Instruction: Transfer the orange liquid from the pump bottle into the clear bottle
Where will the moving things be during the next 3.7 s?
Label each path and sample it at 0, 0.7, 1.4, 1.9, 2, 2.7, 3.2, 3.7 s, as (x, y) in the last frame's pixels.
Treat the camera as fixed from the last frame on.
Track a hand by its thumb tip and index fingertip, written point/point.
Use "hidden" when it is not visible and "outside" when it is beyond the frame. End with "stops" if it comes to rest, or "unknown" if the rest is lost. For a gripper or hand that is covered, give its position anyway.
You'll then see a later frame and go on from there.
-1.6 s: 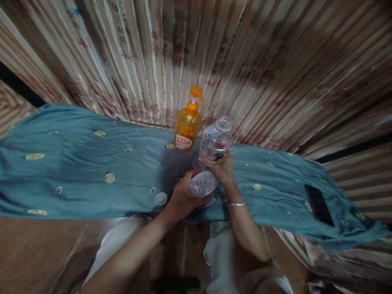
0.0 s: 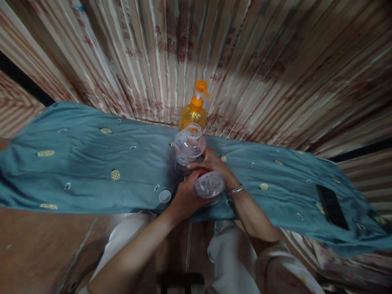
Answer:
clear bottle with pink label: (209, 186) (201, 176) (204, 180) (207, 183) (207, 184) (208, 182) stops
white tissue: hidden (203, 201) (226, 210) (241, 208) (235, 204) (210, 219) (213, 214) (249, 224)
left hand: (212, 195)/(209, 175) (209, 186)/(200, 168) unknown
right hand: (185, 166)/(190, 143) (205, 191)/(208, 189) (220, 191)/(217, 191) (226, 175)/(211, 172) (222, 173)/(210, 176) (213, 179)/(200, 182) (216, 186)/(206, 179) (234, 191)/(219, 171)

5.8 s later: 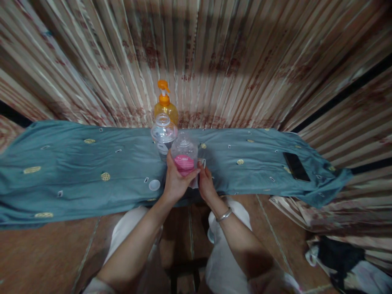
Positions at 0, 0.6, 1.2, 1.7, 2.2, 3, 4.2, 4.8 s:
clear bottle with pink label: (184, 155) (185, 159) (189, 159) (193, 160) (193, 162) (193, 161) hidden (192, 158)
white tissue: (197, 175) (197, 175) (205, 161) (208, 157) (205, 173) (200, 184) (193, 192) (194, 190)
left hand: (198, 169)/(175, 147) (196, 170)/(180, 152) (196, 173)/(183, 151) (199, 177)/(187, 154) stops
right hand: (199, 161)/(192, 164) (199, 162)/(192, 162) (203, 161)/(200, 147) (206, 148)/(194, 147) (202, 149)/(195, 154) (190, 158)/(186, 157) (194, 164)/(188, 166) (197, 163)/(190, 166)

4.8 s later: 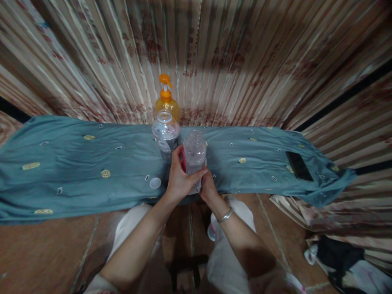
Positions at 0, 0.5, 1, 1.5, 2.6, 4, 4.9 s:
white tissue: (196, 189) (199, 172) (207, 159) (212, 155) (193, 190) (191, 193) (193, 188)
left hand: (207, 169)/(184, 147) (203, 166)/(183, 148) (199, 169)/(185, 148) (203, 175)/(194, 153) (196, 172)/(187, 150) (198, 170)/(187, 151) (196, 163)/(183, 146)
right hand: (199, 161)/(192, 164) (199, 161)/(192, 159) (209, 156)/(198, 148) (214, 141)/(199, 143) (189, 156)/(182, 161) (193, 166)/(188, 168) (197, 161)/(193, 161)

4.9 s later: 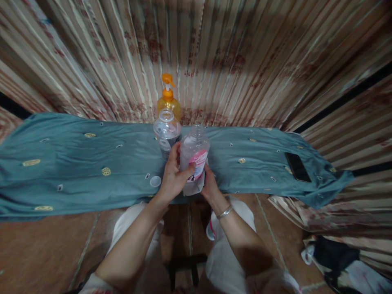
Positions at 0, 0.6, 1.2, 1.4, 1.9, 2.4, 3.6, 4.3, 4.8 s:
clear bottle with pink label: (194, 158) (186, 156) (191, 156) (193, 156) (199, 160) (196, 159) (190, 155) (187, 153) (190, 154)
white tissue: (194, 187) (195, 183) (204, 173) (209, 166) (214, 160) (205, 179) hidden (188, 193) (190, 192)
left hand: (197, 162)/(184, 145) (202, 164)/(179, 144) (204, 169)/(183, 146) (203, 169)/(186, 146) (206, 176)/(193, 148) (204, 174)/(189, 147) (201, 169)/(182, 144) (198, 165)/(180, 142) (201, 166)/(184, 141)
right hand: (198, 160)/(193, 160) (198, 162)/(194, 163) (207, 161)/(195, 159) (213, 160)/(196, 155) (221, 146)/(204, 144) (203, 150)/(194, 153) unknown

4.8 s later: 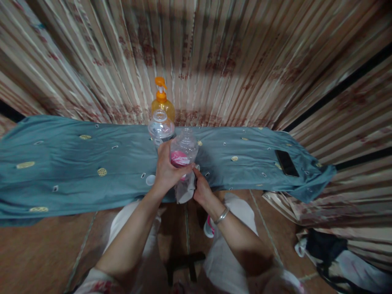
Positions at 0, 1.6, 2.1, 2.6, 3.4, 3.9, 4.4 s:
clear bottle with pink label: (184, 152) (194, 156) (196, 159) (188, 156) (179, 151) (165, 152) (144, 154)
white tissue: (185, 189) (208, 160) (207, 166) (200, 165) (187, 196) (198, 175) (185, 166)
left hand: (194, 163)/(178, 140) (200, 169)/(185, 140) (206, 174)/(183, 138) (198, 167)/(172, 135) (193, 162)/(163, 132) (180, 162)/(149, 132) (162, 162)/(123, 132)
right hand: (190, 165)/(186, 168) (213, 147)/(199, 144) (209, 139)/(196, 143) (197, 152)/(185, 157) (183, 168)/(177, 175) (195, 166)/(195, 171) (182, 175)/(184, 161)

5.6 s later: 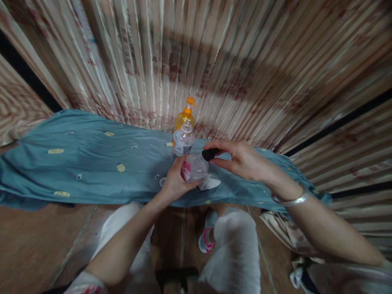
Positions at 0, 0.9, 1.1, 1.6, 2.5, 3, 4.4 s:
clear bottle with pink label: (195, 167) (207, 169) (207, 169) (208, 168) (207, 168) (206, 166) (228, 179)
white tissue: (209, 183) (209, 183) (209, 183) (209, 183) (209, 183) (209, 183) (207, 172)
black pump head with tube: (209, 154) (219, 156) (220, 155) (221, 157) (220, 157) (216, 152) (242, 159)
left hand: (199, 181)/(191, 156) (209, 181)/(203, 157) (210, 182)/(203, 155) (212, 182)/(203, 154) (212, 182)/(201, 153) (213, 179)/(199, 149) (205, 173)/(205, 172)
right hand: (211, 162)/(201, 153) (213, 161)/(217, 155) (214, 160)/(220, 158) (216, 164)/(216, 157) (213, 162)/(222, 161) (208, 186)/(213, 162) (222, 181)/(227, 177)

